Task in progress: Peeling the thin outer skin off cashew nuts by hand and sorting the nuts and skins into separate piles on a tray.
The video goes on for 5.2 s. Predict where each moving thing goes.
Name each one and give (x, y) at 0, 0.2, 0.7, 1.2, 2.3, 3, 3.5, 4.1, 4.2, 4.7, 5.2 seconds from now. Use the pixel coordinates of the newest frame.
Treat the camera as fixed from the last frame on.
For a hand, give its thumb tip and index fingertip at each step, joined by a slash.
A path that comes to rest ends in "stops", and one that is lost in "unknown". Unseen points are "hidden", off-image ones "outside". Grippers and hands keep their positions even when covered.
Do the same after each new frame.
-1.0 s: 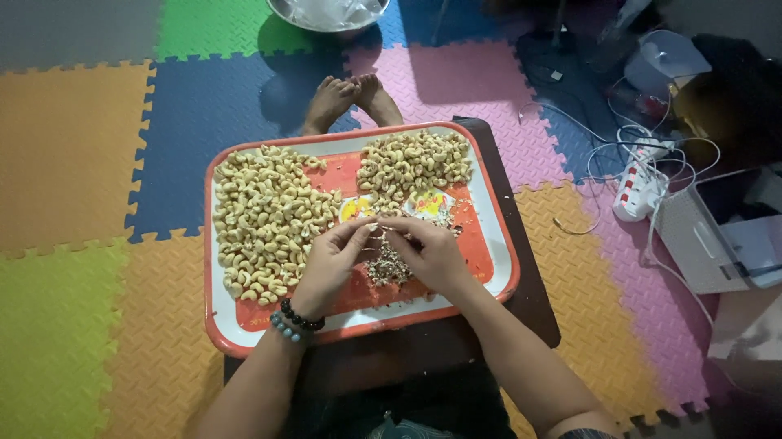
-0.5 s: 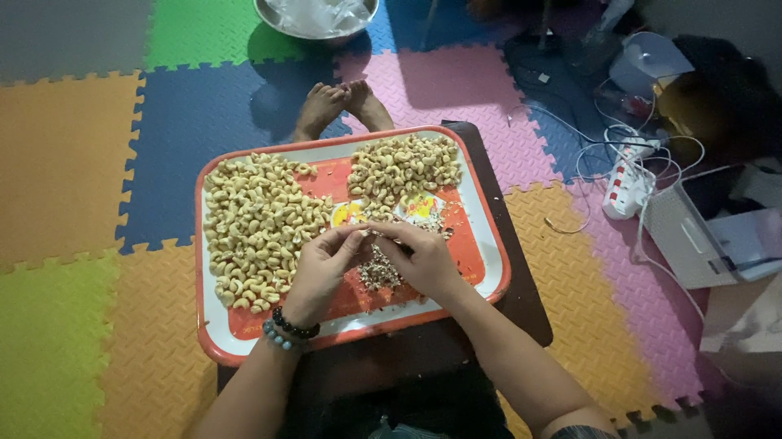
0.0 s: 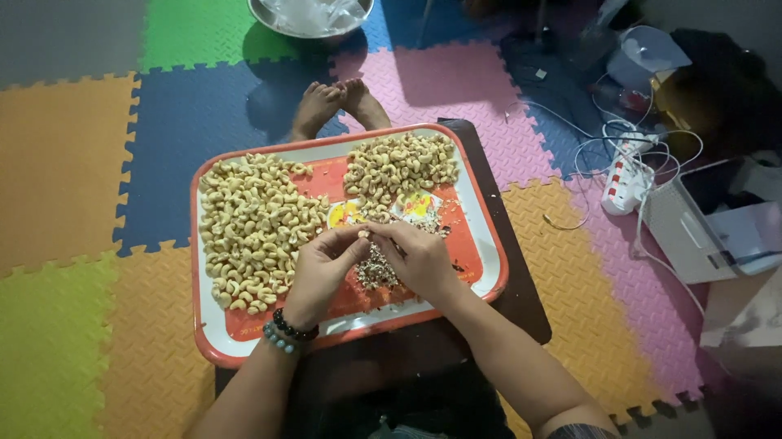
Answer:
left hand: (368, 243)/(368, 229) (361, 237)/(363, 229) (364, 237)/(355, 228) (349, 231)/(353, 217) (352, 233)/(360, 222) (356, 238)/(360, 227) (356, 235)/(361, 229) (350, 229)/(359, 219) (350, 229)/(360, 219) (351, 232)/(361, 223) (354, 235)/(365, 229)

